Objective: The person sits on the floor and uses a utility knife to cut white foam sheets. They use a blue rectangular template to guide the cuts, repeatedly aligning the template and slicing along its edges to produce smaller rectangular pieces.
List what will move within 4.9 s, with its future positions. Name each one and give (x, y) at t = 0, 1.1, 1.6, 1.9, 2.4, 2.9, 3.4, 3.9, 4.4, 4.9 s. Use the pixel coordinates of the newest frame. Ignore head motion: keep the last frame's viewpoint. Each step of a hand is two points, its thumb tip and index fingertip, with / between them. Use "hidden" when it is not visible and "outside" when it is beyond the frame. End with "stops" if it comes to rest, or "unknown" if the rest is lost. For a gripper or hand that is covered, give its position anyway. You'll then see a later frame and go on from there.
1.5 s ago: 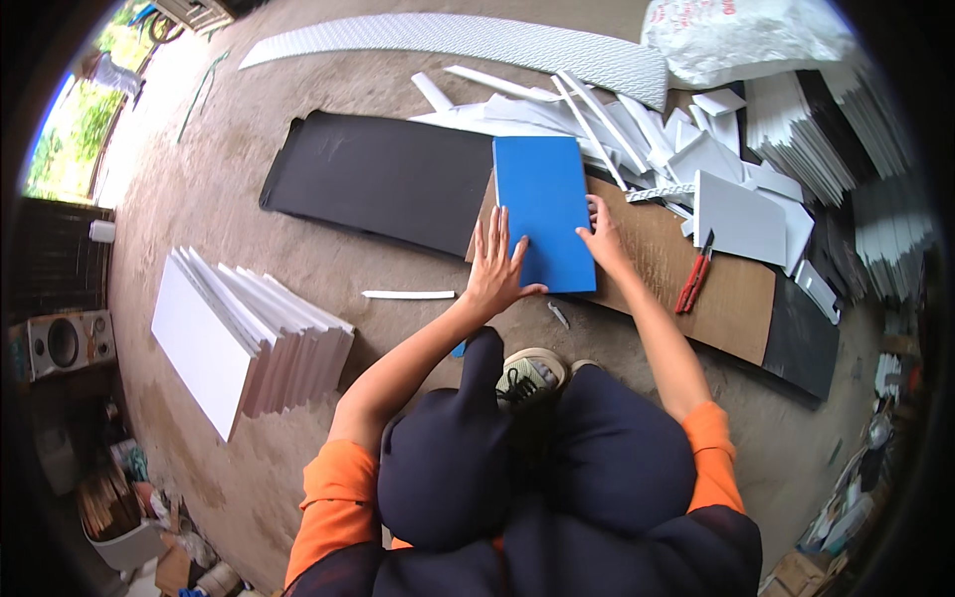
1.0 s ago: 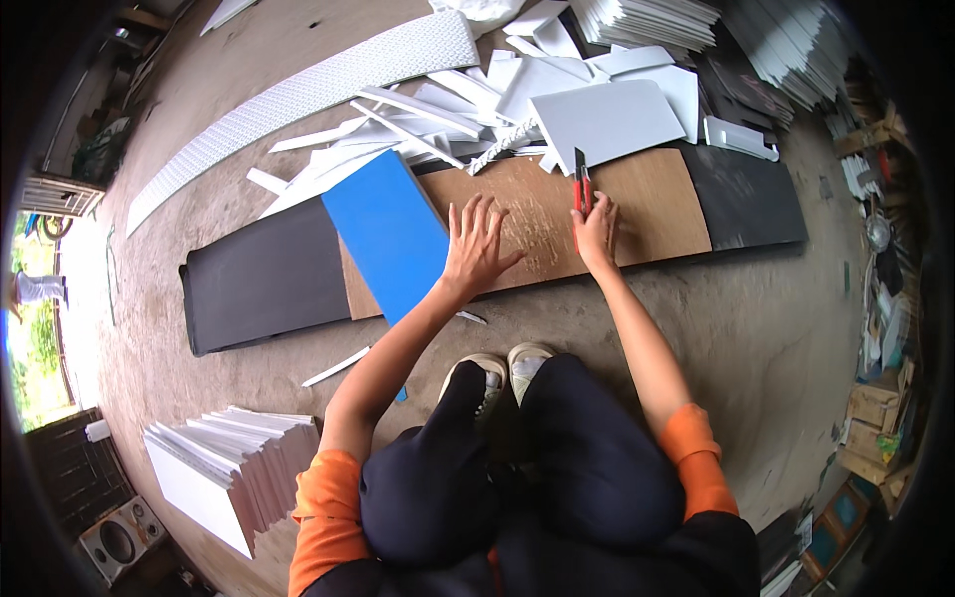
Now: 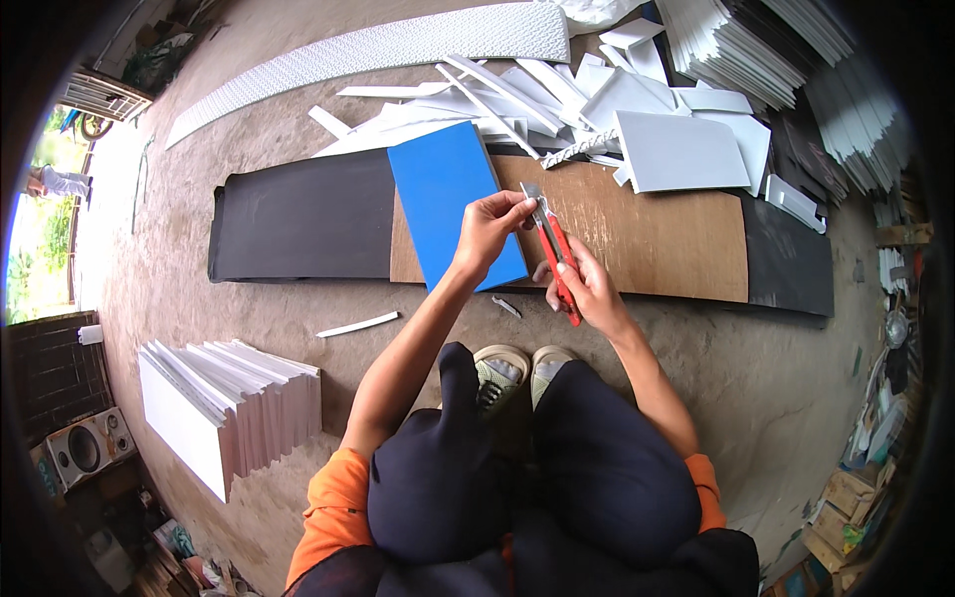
blue rectangular template: (451, 201) (454, 206) (452, 207) (455, 199) (452, 182) (453, 182) (453, 179) (453, 184) stops
red utility knife: (554, 254) (484, 135) (516, 226) (517, 224) (513, 191) (539, 255) (556, 259) (481, 118) (474, 116) (525, 219)
left hand: (532, 202)/(536, 205) (476, 277)/(472, 210) (476, 277)/(480, 220) (496, 288)/(490, 229) (498, 260)/(489, 204) (497, 259)/(488, 204) (500, 259)/(486, 204) (481, 254)/(470, 176) (484, 255)/(484, 172) (482, 253)/(480, 171)
right hand: (561, 264)/(548, 239) (495, 152)/(496, 128) (530, 244)/(531, 228) (530, 238)/(530, 217) (523, 200)/(521, 191) (550, 271)/(548, 247) (565, 269)/(560, 245) (488, 133)/(489, 116) (481, 133)/(485, 129) (537, 228)/(534, 218)

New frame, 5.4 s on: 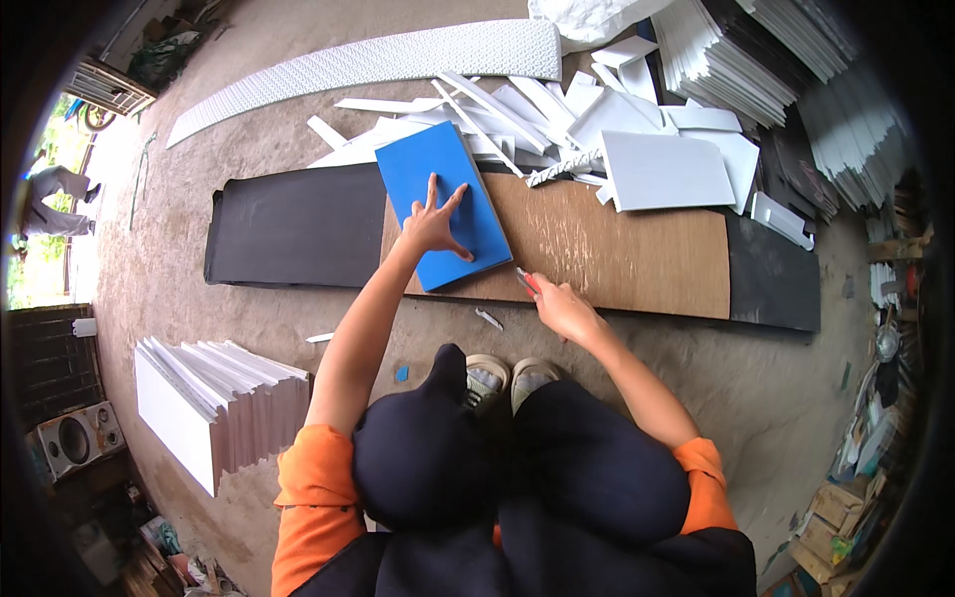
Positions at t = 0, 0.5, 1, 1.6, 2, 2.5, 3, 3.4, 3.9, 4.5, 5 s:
blue rectangular template: (442, 203) (438, 193) (435, 196) (375, 190) (366, 182) stops
red utility knife: (530, 282) (519, 203) (510, 200) (502, 200) (500, 199) (594, 205) (625, 208) (616, 191) (608, 191) (595, 188) (591, 195)
white foam sheet: hidden hidden hidden (458, 208) (454, 206) (502, 209) (466, 200) (497, 197) (504, 202) stops
left hand: (464, 263)/(466, 185) (503, 271)/(506, 221) (500, 272)/(498, 227) (404, 264)/(397, 227) (440, 254)/(441, 226) (472, 102)/(441, 57) (484, 141)/(480, 112) (532, 138)/(539, 119) (546, 127)/(550, 113) (542, 129)/(551, 111) (555, 139)/(553, 125)
right hand: (540, 295)/(539, 281) (515, 223)/(524, 203) (506, 219)/(518, 196) (505, 221)/(511, 197) (487, 215)/(509, 189) (575, 235)/(608, 195) (614, 220)/(614, 193) (620, 217)/(634, 217) (612, 231)/(625, 225) (593, 230)/(617, 208) (593, 232)/(607, 229)

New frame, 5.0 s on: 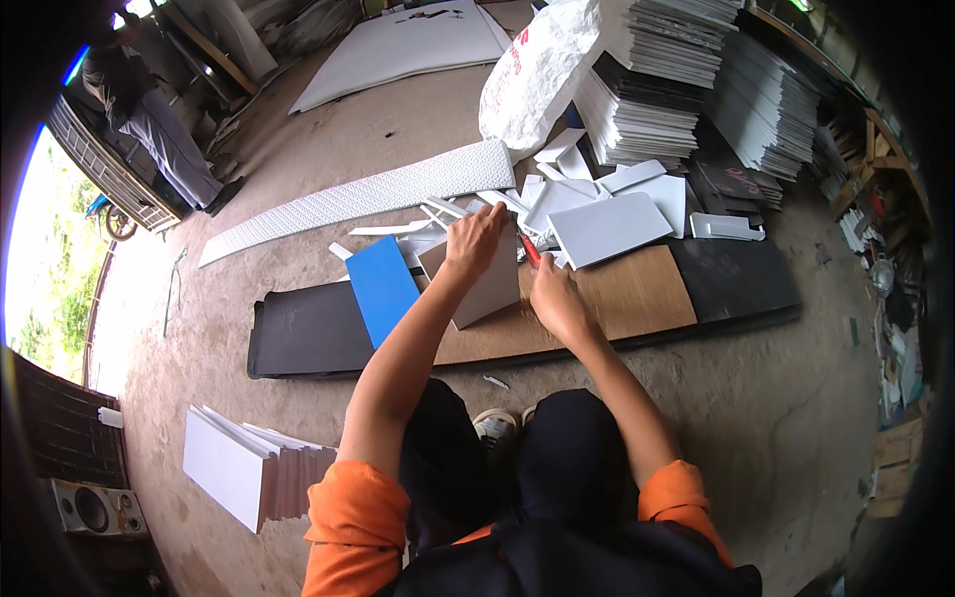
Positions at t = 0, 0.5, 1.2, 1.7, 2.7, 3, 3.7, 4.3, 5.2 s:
red utility knife: (530, 249) (527, 247) (526, 253) (528, 267) (528, 286) (527, 277) (524, 288) (524, 298) (539, 282)
white foam sheet: (480, 282) (484, 281) (482, 282) (485, 287) (484, 285) (484, 284) (484, 285) (484, 285) (412, 268)
left hand: (502, 223)/(499, 214) (513, 224)/(502, 211) (519, 224)/(507, 213) (512, 236)/(504, 225) (510, 236)/(504, 227) (515, 236)/(509, 230) (516, 238)/(509, 232) (520, 242)/(509, 232) (345, 254)/(341, 250)
right hand: (537, 273)/(548, 269) (538, 272)/(542, 263) (538, 274)/(543, 271) (540, 284)/(543, 282) (538, 300)/(544, 297) (535, 293)/(542, 289) (532, 303)/(537, 300) (533, 310)/(539, 306) (542, 291)/(550, 279)

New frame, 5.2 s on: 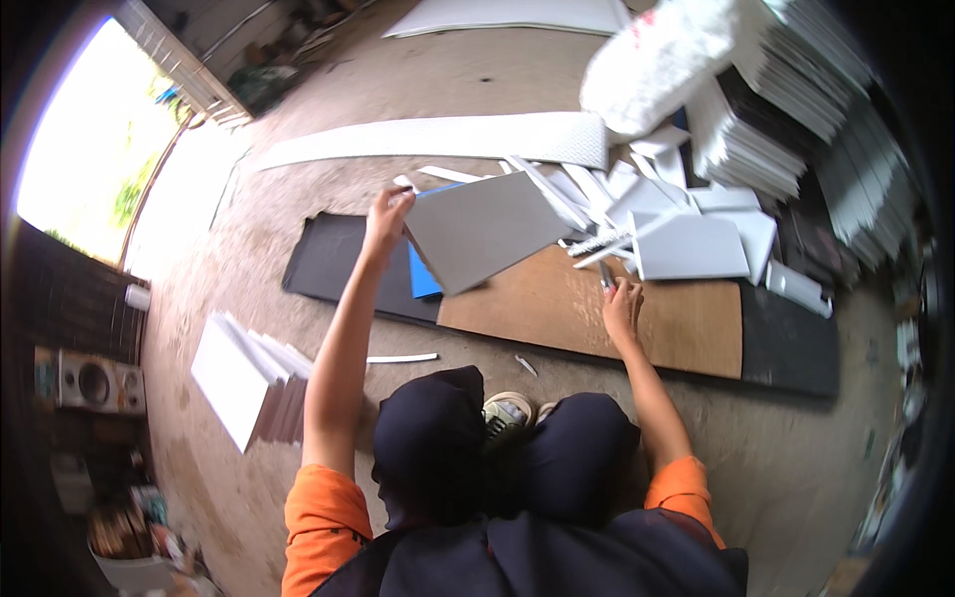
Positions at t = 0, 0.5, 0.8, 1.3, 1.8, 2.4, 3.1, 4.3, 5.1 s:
blue rectangular template: (424, 261) (424, 261) (424, 261) (424, 261) (424, 261) (424, 261) (424, 261) (447, 238) (428, 240)
red utility knife: (607, 281) hidden hidden hidden (618, 313) (659, 345) (693, 362) (613, 291) (612, 300)
white foam sheet: (480, 228) (235, 333) (228, 375) stops
white foam sheet: (689, 246) (689, 246) (689, 246) (689, 246) (689, 246) (690, 243) (631, 135) (544, 304) (532, 282)
thin white foam offcut strip: (600, 254) hidden hidden hidden (638, 257) stops
left hand: (412, 197)/(410, 190) (248, 406)/(234, 390) (248, 424)/(238, 421) (297, 355)/(286, 344) (514, 324)/(516, 313) (633, 246)/(623, 232) (584, 159)/(567, 147) (449, 292)/(423, 285) (366, 281)/(382, 280)
right hand: (608, 290)/(619, 281) (274, 335)/(278, 282) (252, 367)/(245, 319) (393, 282)/(390, 268) (623, 325)/(640, 306) (657, 367)/(670, 352) (694, 373)/(678, 389) (616, 313)/(629, 287) (533, 316)/(550, 278)

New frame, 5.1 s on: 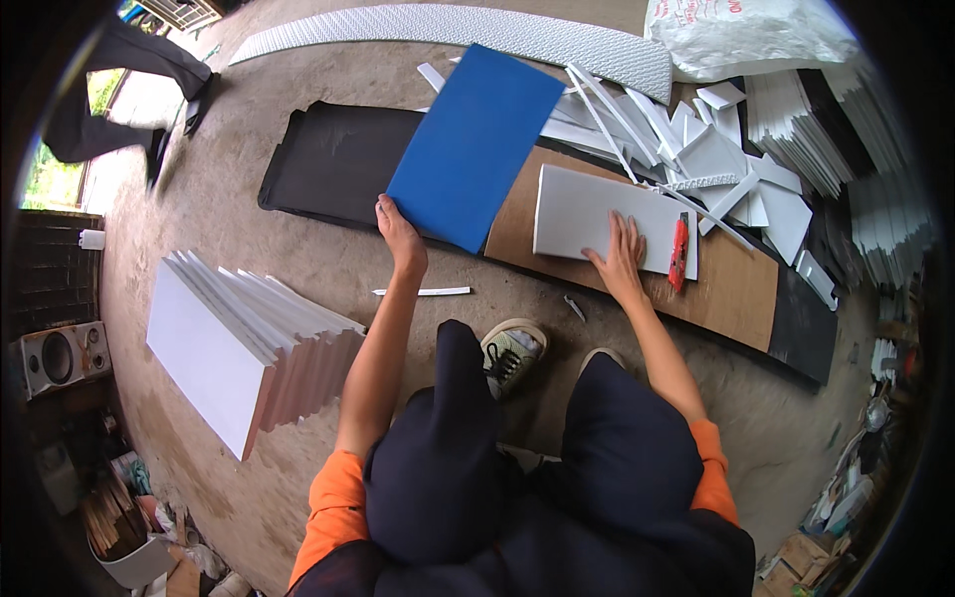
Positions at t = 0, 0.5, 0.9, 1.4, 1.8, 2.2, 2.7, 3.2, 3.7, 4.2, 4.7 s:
blue rectangular template: (473, 146) (573, 205) (600, 226) (613, 224) (616, 221) (611, 223) (611, 223) (607, 226) (598, 216) stops
red utility knife: (679, 252) (686, 244) (721, 266) (720, 279) stops
white foam sheet: (612, 221) (691, 233) (691, 233) (690, 215) (689, 211) (688, 217) (688, 216) (699, 222) (706, 225) (719, 223) (720, 220)
left hand: (381, 195)/(401, 194) (488, 147)/(491, 164) (548, 154)/(535, 162) (561, 218)/(535, 182) (562, 226)/(544, 179) (548, 212)/(542, 179) (546, 212)/(543, 180) (539, 212)/(542, 176) (552, 254)/(547, 178) (542, 252)/(539, 182) (554, 252)/(546, 183)
right hand: (584, 253)/(611, 213) (674, 261)/(699, 241) (707, 268)/(727, 256) (670, 250)/(690, 229) (674, 247)/(694, 222) (674, 244)/(698, 225) (678, 244)/(698, 225) (676, 245)/(692, 230) (666, 233)/(675, 225) stops

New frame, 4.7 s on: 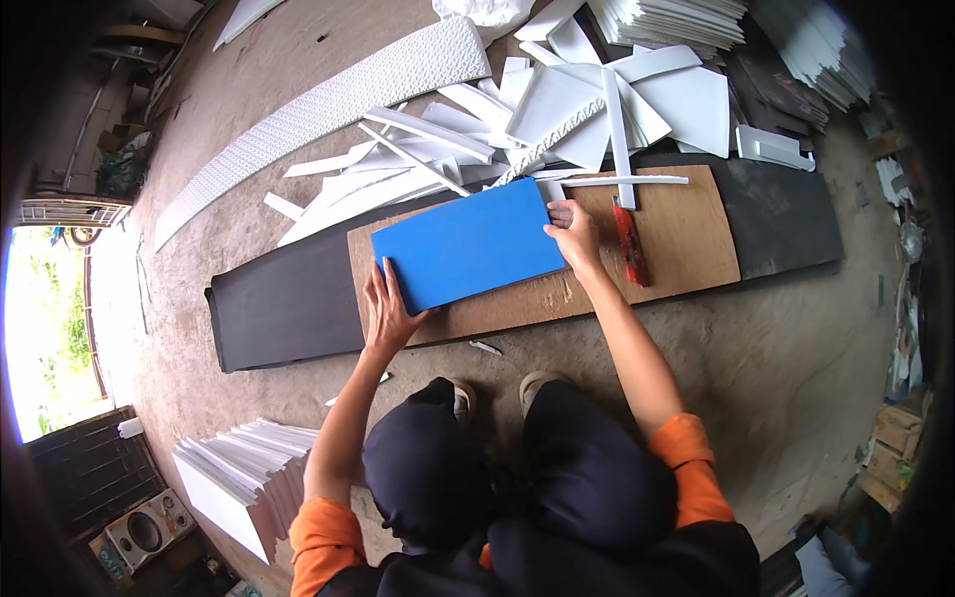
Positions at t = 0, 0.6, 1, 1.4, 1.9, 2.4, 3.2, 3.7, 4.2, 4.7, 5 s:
blue rectangular template: (469, 245) (454, 245) (457, 258) (461, 254) (456, 260) (460, 258) (457, 252) stops
red utility knife: (628, 243) (628, 243) (628, 243) (624, 222) (583, 225) (553, 218) (552, 224) (567, 283) (572, 305) (582, 228) (550, 207)
white foam sheet: (554, 194) (551, 199) (557, 214) (560, 227) stops
left hand: (435, 310)/(385, 258) (543, 277)/(528, 206) (542, 272)/(540, 228) (545, 285)/(542, 231) (543, 293)/(537, 239) (548, 290)/(535, 229) (545, 281)/(532, 218) unknown
right hand: (546, 227)/(551, 206) (547, 234)/(565, 201) (548, 243)/(564, 214) (616, 245)/(636, 221) (583, 246)/(581, 248) (556, 241)/(561, 206) (560, 240)/(561, 217) (577, 302)/(576, 270) (580, 323)/(585, 295) (588, 255)/(597, 248) (557, 226)/(563, 214)

